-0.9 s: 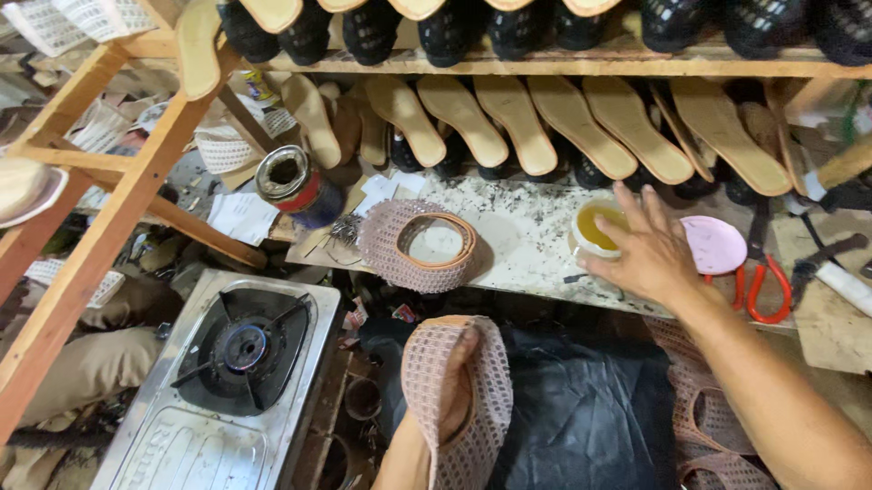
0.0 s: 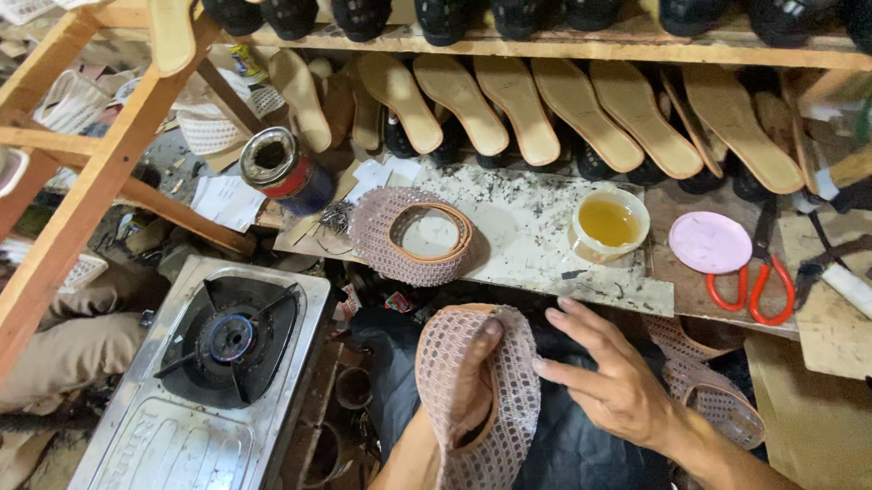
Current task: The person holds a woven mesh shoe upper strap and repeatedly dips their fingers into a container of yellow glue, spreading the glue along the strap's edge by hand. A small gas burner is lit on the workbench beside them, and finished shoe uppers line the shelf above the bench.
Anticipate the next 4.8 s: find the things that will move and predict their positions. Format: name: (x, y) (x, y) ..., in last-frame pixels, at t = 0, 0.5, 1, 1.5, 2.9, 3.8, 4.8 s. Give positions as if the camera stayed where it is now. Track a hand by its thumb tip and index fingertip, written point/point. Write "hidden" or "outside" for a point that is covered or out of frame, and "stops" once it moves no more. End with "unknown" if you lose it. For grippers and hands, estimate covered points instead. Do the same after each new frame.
pink woven mesh shoe upper: (477, 395) (481, 401) (481, 403) (480, 402) (465, 358) (453, 386) (465, 389)
left hand: (492, 329)/(503, 322) (503, 339)/(514, 331) (502, 341)/(515, 331) (512, 351)/(531, 357) (503, 328)/(523, 334) (498, 347)/(516, 359) (515, 372)/(537, 374)
right hand: (572, 375)/(541, 359) (557, 378)/(544, 342) (573, 374)/(545, 351) (558, 371)/(549, 326) (553, 379)/(559, 305) (586, 334)/(578, 312) (585, 264)/(596, 226)

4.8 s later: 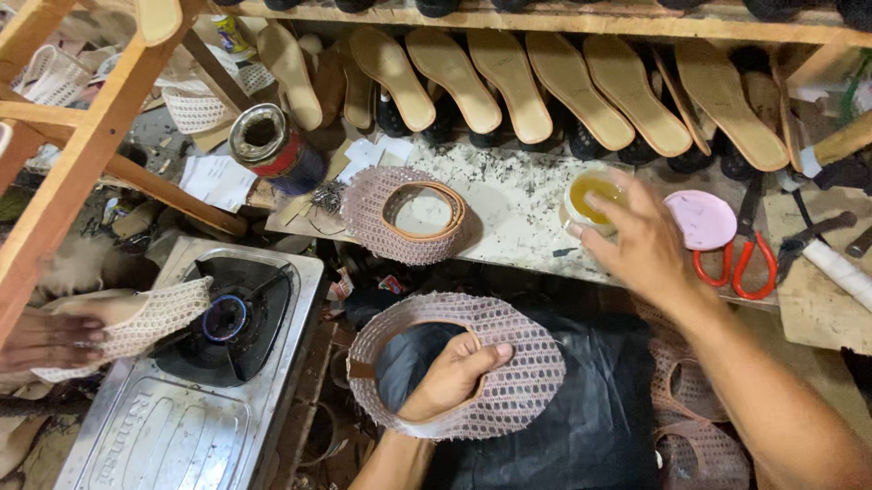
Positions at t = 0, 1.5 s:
pink woven mesh shoe upper: (458, 365) (434, 386)
left hand: (506, 348)/(528, 349) (488, 342)/(502, 328)
right hand: (575, 243)/(587, 206) (571, 298)/(567, 270)

